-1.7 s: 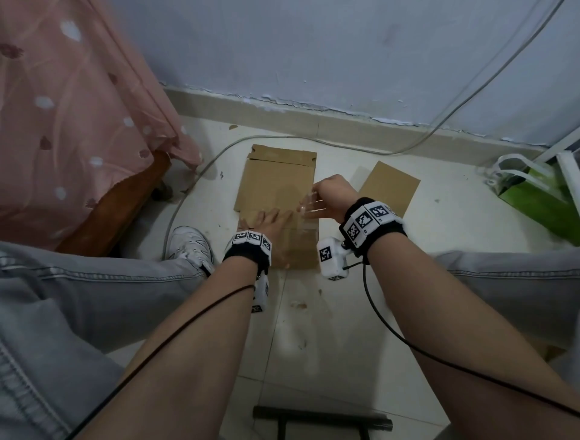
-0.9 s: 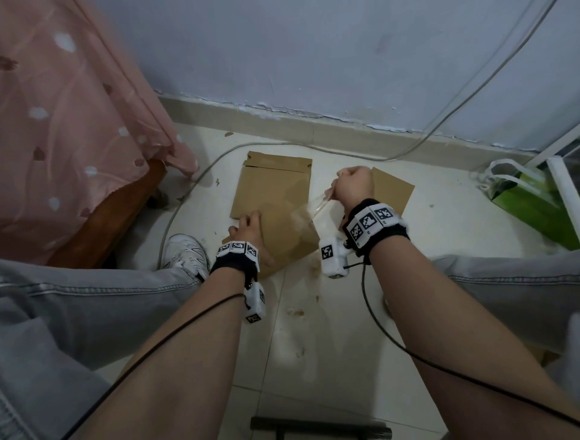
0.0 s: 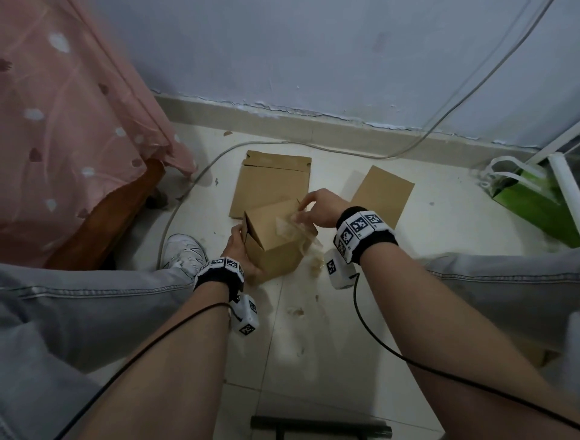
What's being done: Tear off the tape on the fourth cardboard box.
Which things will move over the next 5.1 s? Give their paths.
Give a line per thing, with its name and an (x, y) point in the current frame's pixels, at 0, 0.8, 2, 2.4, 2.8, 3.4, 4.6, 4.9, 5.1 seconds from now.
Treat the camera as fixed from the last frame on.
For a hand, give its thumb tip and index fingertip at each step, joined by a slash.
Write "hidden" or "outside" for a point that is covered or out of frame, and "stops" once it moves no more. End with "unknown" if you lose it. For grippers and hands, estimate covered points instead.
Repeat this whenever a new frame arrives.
brown cardboard box: (276, 239) (279, 240) (260, 229) (259, 227) (261, 226) (276, 241) stops
strip of clear tape: (297, 231) (294, 228) (306, 251) (315, 266) (317, 266) hidden hidden hidden hidden
left hand: (267, 272)/(240, 228) (267, 272)/(242, 229) (257, 263)/(224, 232) (259, 263)/(226, 233) (261, 262)/(228, 234) (269, 278)/(239, 230) (257, 236)/(249, 222) stops
right hand: (292, 215)/(299, 214) (298, 223)/(301, 219) (319, 256)/(315, 262) (322, 254)/(322, 254) (321, 269)/(329, 267) (301, 211)/(296, 215) (292, 218)/(296, 219) (289, 216)/(298, 220) (295, 215)/(297, 220)

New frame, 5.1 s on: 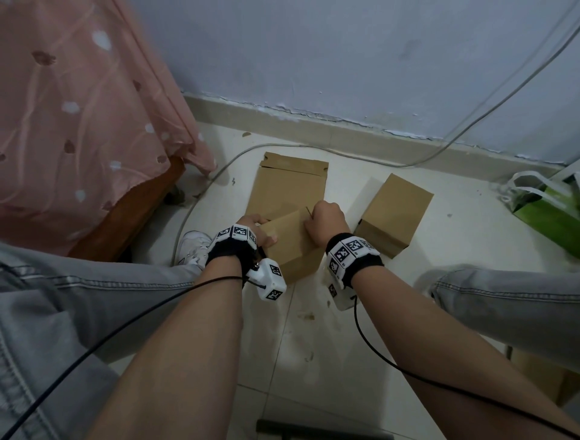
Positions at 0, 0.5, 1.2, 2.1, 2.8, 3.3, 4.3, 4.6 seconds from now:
strip of clear tape: hidden hidden hidden hidden (315, 224) (313, 218) (300, 225) (304, 222)
left hand: (275, 239)/(268, 225) (273, 238)/(269, 224) (274, 237)/(269, 224) (273, 238)/(269, 225) (275, 239)/(268, 225) (270, 241)/(267, 223) (299, 251)/(284, 206) (284, 250)/(266, 203)
right hand: (313, 219)/(316, 224) (310, 228)/(317, 227) (308, 228)/(317, 230) (307, 229)/(317, 232) (316, 221)/(321, 229) (313, 222)/(317, 221) (311, 222)/(311, 223) (330, 216)/(331, 218)

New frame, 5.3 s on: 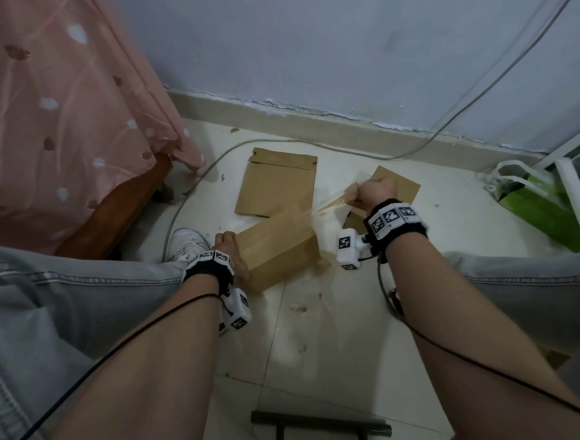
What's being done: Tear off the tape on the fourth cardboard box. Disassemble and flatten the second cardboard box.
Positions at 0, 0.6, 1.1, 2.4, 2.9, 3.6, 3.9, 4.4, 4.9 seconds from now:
brown cardboard box: (275, 249) (287, 244) (284, 235) (264, 238) (278, 235) (284, 228) (285, 228) (280, 231) (281, 245)
strip of clear tape: (331, 203) (311, 189) (317, 193) (384, 125) (343, 211) (325, 250) (323, 248) (327, 246) hidden
left hand: (246, 277)/(232, 239) (290, 260)/(275, 216) (279, 253)/(258, 212) (251, 262)/(226, 220) (266, 256)/(240, 212) (273, 248)/(248, 206) (273, 248)/(248, 206) (271, 257)/(244, 214) (267, 280)/(244, 225)
right hand: (360, 190)/(358, 187) (319, 171)/(314, 184) (355, 185)/(350, 181) (432, 103)/(410, 108) (349, 191)/(358, 193) (333, 253)/(336, 260) (329, 262)/(331, 252) (337, 251)/(341, 254) (307, 214)/(301, 209)

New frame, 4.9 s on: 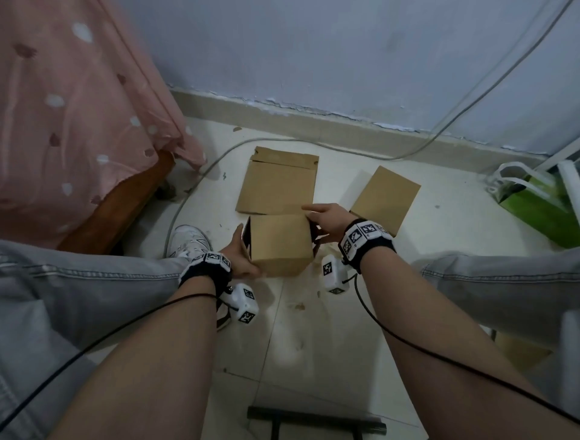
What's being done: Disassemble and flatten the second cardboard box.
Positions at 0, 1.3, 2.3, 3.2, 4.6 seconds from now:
brown cardboard box: (280, 243) (290, 240) (274, 213) (281, 204) (286, 211)
left hand: (266, 277)/(244, 223) (259, 239)/(265, 216) (255, 216)/(263, 217) (256, 202)/(236, 182) (257, 202)/(248, 218)
right hand: (306, 213)/(300, 208) (329, 235)/(305, 195) (273, 219)/(297, 200) (304, 188)/(292, 188) (331, 199)/(329, 204)

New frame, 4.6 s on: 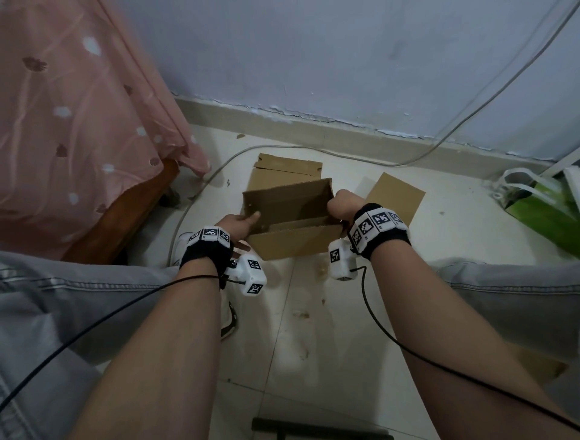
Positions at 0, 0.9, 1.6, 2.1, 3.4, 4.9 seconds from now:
brown cardboard box: (291, 219) (274, 203) (283, 229) (290, 209) (289, 224) (305, 216)
left hand: (261, 210)/(253, 226) (252, 206)/(253, 227) (250, 216)/(251, 237) (281, 215)/(261, 212) (244, 211)/(243, 219) (269, 242)/(251, 185)
right hand: (336, 207)/(334, 212) (327, 207)/(333, 215) (323, 227)/(313, 211) (323, 218)/(319, 212) (312, 187)/(321, 207) (361, 205)/(355, 206)

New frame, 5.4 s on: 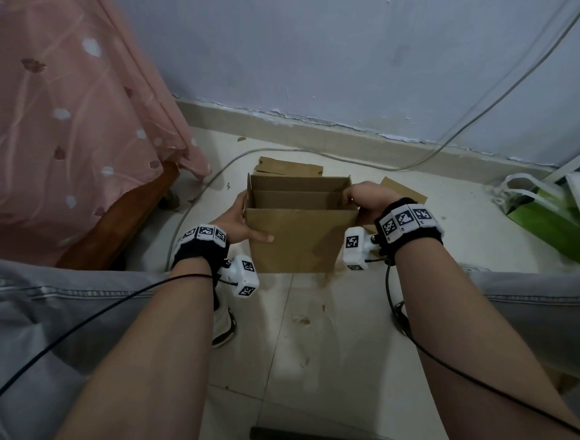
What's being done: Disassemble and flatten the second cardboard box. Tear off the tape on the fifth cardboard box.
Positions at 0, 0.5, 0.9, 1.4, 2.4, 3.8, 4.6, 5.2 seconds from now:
brown cardboard box: (298, 223) (291, 208) (308, 199) (288, 190) (294, 204) (291, 186) stops
brown cardboard box: (398, 196) (398, 196) (398, 196) (398, 196) (398, 196) (383, 194) (388, 182) (305, 245)
left hand: (273, 241)/(257, 191) (273, 213)/(262, 205) (256, 216)/(269, 197) (269, 221)/(268, 224) (262, 223)/(250, 226) (252, 200)/(264, 194) (283, 206)/(293, 200) (286, 215)/(267, 215)
right hand: (346, 206)/(341, 207) (320, 171)/(316, 200) (371, 175)/(353, 194) (330, 216)/(326, 209) (332, 234)/(332, 234) (362, 206)/(390, 201) (364, 185)/(408, 189) (319, 192)/(317, 219)

